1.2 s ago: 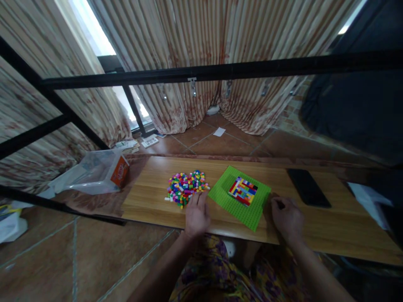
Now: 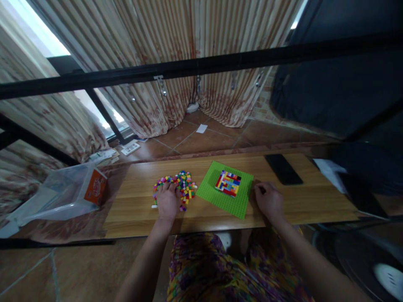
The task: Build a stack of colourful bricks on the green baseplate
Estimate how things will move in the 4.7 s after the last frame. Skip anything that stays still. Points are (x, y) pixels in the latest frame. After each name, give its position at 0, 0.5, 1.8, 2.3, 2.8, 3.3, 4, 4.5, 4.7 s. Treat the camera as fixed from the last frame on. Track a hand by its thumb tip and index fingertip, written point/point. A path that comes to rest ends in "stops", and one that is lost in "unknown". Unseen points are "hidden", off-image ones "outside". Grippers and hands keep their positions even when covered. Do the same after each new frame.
left hand: (176, 189)/(177, 187) (177, 189)/(178, 189) (212, 184)/(215, 185) (228, 186)/(230, 187) (228, 184)/(231, 184) (229, 188)/(233, 188) (230, 192)/(235, 190) (196, 187)/(198, 183) (195, 190)/(199, 187)

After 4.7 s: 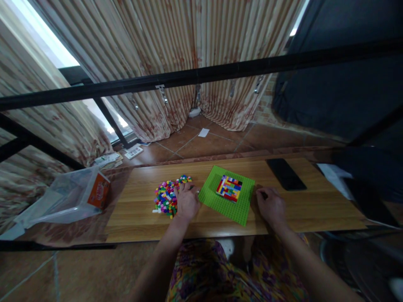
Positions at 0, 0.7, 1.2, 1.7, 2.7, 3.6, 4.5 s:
left hand: (196, 195)/(200, 192) (186, 191)/(190, 191) (182, 189)/(186, 188) (181, 187)/(183, 186) (230, 193)/(232, 194) (230, 192)/(231, 197) (230, 197)/(232, 195)

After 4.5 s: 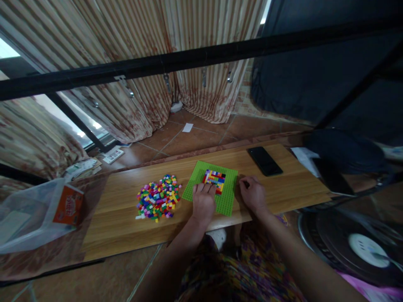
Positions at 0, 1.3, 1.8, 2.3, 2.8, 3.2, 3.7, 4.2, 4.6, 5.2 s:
left hand: (214, 191)/(216, 189) (184, 186)/(186, 186) (209, 184)/(213, 185) (212, 184)/(216, 184) (212, 184)/(215, 182) (212, 184)/(215, 184) (212, 185)/(215, 186) (211, 184)/(213, 178) (212, 187)/(214, 179) (213, 192)/(215, 183)

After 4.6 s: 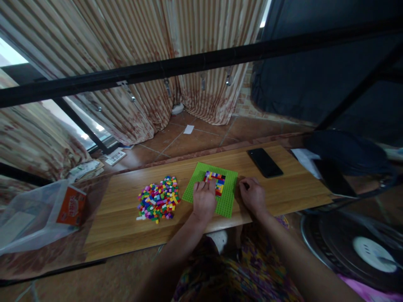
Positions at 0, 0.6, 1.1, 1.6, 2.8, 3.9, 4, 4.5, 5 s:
left hand: (212, 188)/(214, 180) (213, 194)/(215, 184) (175, 197)/(176, 192) (176, 189)/(177, 187) (206, 184)/(210, 184) (212, 184)/(214, 187) stops

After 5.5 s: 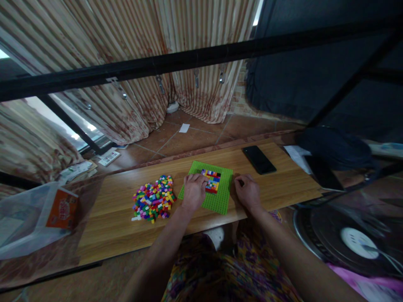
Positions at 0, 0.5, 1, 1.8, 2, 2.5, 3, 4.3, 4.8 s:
small dark brick: hidden hidden hidden (189, 192) (188, 199) (190, 202) (190, 202) (202, 176) (202, 176)
left hand: (206, 182)/(209, 183) (205, 183)/(209, 183) (207, 182)/(209, 183) (191, 193)/(192, 192) (191, 199)/(190, 199) (193, 203)/(193, 202) (193, 203)/(193, 203) (206, 184)/(209, 185) (205, 184)/(207, 182)
right hand: (237, 180)/(235, 183) (237, 180)/(235, 183) (237, 180)/(235, 183) (233, 179)/(234, 177) (212, 184)/(220, 173) (210, 184)/(213, 173) (210, 184)/(210, 173) (237, 189)/(232, 185) (237, 189)/(232, 186)

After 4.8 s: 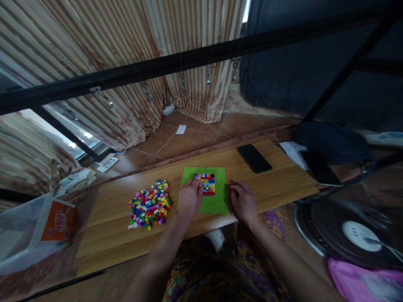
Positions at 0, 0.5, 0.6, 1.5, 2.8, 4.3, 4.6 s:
small yellow brick: hidden hidden hidden hidden (158, 206) (204, 187) (203, 186)
left hand: (200, 187)/(202, 185) (201, 194)/(206, 186) (201, 194)/(206, 186) (140, 228)/(134, 216) (134, 221)/(134, 205) (130, 215)/(134, 206) (130, 214)/(134, 206)
right hand: (233, 190)/(228, 188) (233, 191)/(228, 189) (233, 191)/(228, 189) (233, 192)/(232, 190) (157, 211)/(157, 208) (205, 188)/(203, 188) (206, 187)/(204, 188)

